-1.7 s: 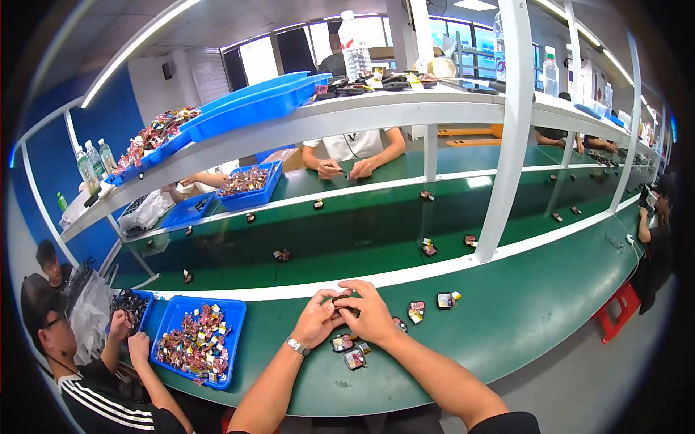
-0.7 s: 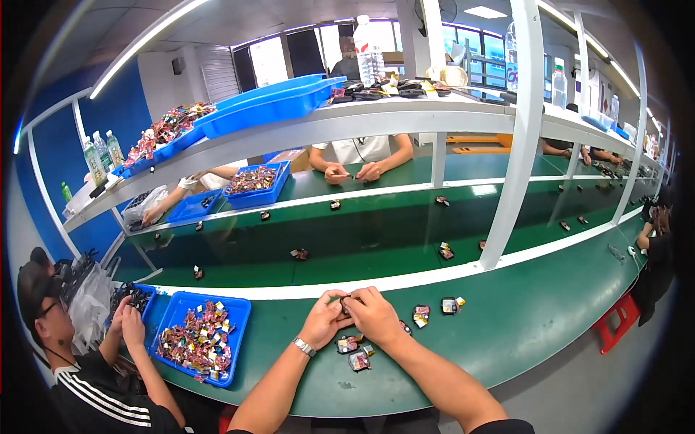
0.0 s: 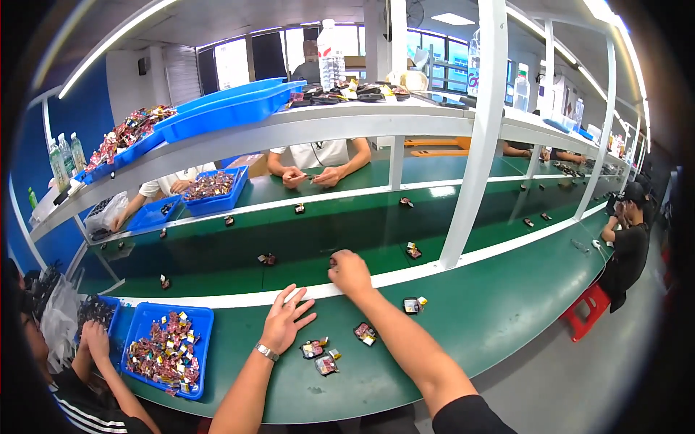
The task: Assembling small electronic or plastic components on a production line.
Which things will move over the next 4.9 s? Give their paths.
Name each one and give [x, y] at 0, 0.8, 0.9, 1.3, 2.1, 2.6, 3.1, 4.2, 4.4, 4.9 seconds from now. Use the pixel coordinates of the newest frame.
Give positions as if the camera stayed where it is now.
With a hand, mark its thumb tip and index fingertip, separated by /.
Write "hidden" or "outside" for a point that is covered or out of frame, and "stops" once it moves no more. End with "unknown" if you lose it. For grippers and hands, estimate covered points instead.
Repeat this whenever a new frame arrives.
small black casing with red circuit board: [333, 263] [405, 251] stops
small black casing with red circuit board: [413, 251] [304, 309] [288, 324] [291, 317] [303, 314] [308, 316] [313, 314] [315, 309] [312, 309] [304, 311]
left hand: [291, 302]/[293, 287] [293, 304]/[310, 303] [294, 305]/[312, 306] [300, 309]/[307, 298] [305, 312]/[310, 302] [306, 315]/[311, 304] [302, 314]/[307, 304] stops
right hand: [331, 272]/[332, 265] [332, 313]/[324, 283] [319, 325]/[305, 296] [313, 312]/[310, 306] [316, 316]/[314, 313] [314, 318]/[313, 314] [313, 319]/[311, 315] [308, 318]/[304, 311] stops

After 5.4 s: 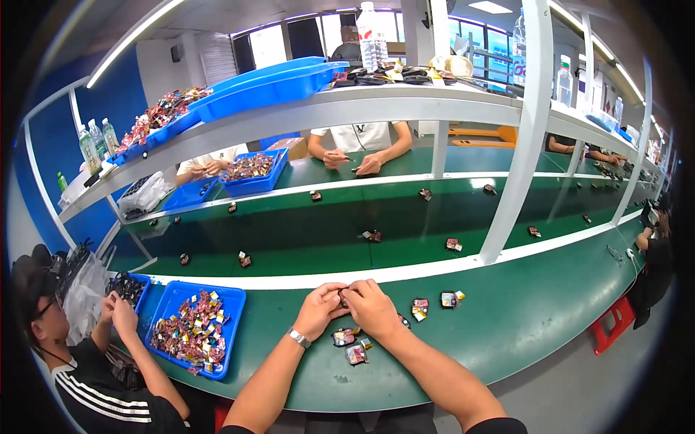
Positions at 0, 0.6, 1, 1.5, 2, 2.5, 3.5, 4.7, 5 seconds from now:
small black casing with red circuit board: [344, 299] [358, 296] [355, 296] [393, 254] [416, 252] [476, 245] stops
small black casing with red circuit board: [372, 235] [372, 235] [372, 235] [372, 235] [342, 256] [309, 311] [339, 310] [353, 303] [354, 302]
right hand: [351, 303]/[347, 294] [348, 300]/[347, 295] [341, 305]/[342, 294] [398, 248]/[410, 232] [387, 263]/[386, 235] [359, 307]/[347, 290] [353, 313]/[351, 309] [348, 308]/[345, 302] [349, 307]/[346, 301]

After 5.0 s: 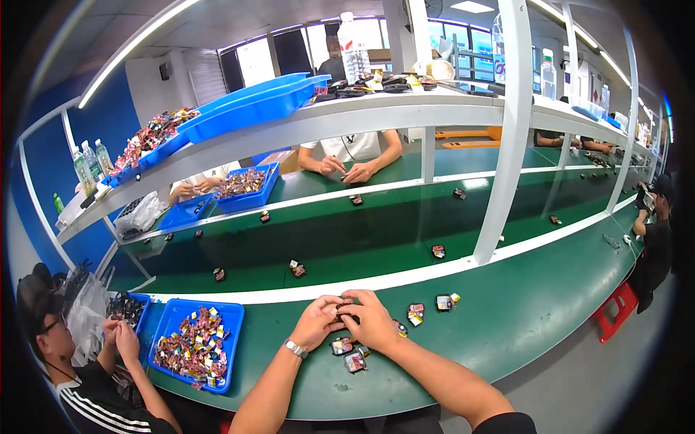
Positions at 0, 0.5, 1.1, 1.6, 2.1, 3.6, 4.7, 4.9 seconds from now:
small black casing with red circuit board: [343, 310] [341, 308] [343, 307] [343, 308] [344, 308] [339, 309] [395, 257] [395, 257]
small black casing with red circuit board: [298, 269] [298, 269] [298, 269] [298, 269] [298, 269] [298, 269] [351, 264] [313, 303]
left hand: [336, 309]/[341, 301] [332, 308]/[335, 301] [331, 309]/[334, 301] [332, 309]/[335, 301] [330, 308]/[333, 300] [338, 304]/[340, 296] [332, 295]/[339, 291] [324, 292]/[342, 296]
right hand: [345, 316]/[342, 310] [343, 316]/[338, 308] [342, 315]/[338, 309] [343, 316]/[340, 310] [344, 316]/[340, 309] [349, 310]/[344, 304] [362, 269]/[370, 249] [353, 304]/[345, 274]

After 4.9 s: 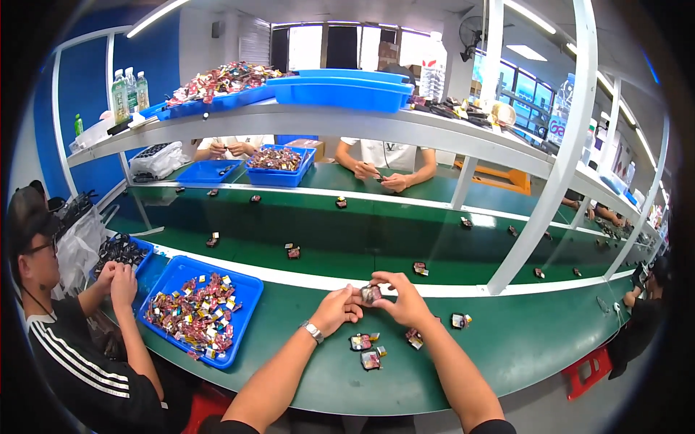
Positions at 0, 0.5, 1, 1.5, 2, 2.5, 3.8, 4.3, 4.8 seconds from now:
small black casing with red circuit board: [370, 294] [379, 304] [377, 303] [378, 305] [380, 307] [380, 311] [376, 305] stops
left hand: [349, 286]/[364, 295] [361, 303]/[369, 292] [361, 304]/[367, 294] [360, 305]/[366, 297] [362, 309]/[367, 297] [360, 311]/[367, 300] [356, 305]/[360, 296] stops
right hand: [376, 304]/[376, 274] [370, 308]/[372, 296] [374, 307]/[374, 302] [372, 310]/[371, 306] [372, 313]/[370, 306] [370, 319]/[368, 313] [362, 314]/[359, 306] [369, 309]/[367, 304] [366, 310]/[366, 304]

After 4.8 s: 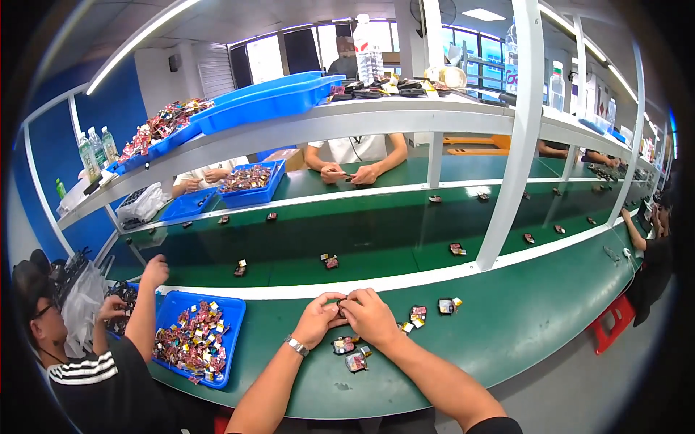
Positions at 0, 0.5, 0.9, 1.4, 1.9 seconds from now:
small black casing with red circuit board: [342, 309] [344, 309] [343, 301] [367, 280] [390, 260]
small black casing with red circuit board: [329, 261] [329, 261] [329, 261] [329, 261] [349, 290]
left hand: [337, 307]/[343, 297] [340, 307]/[344, 297] [339, 300]/[340, 287] [329, 293]/[331, 290] [316, 287]/[323, 292]
right hand: [346, 312]/[345, 306] [347, 308]/[346, 303] [350, 302]/[349, 290] [352, 263]/[371, 244] [358, 295]/[361, 270]

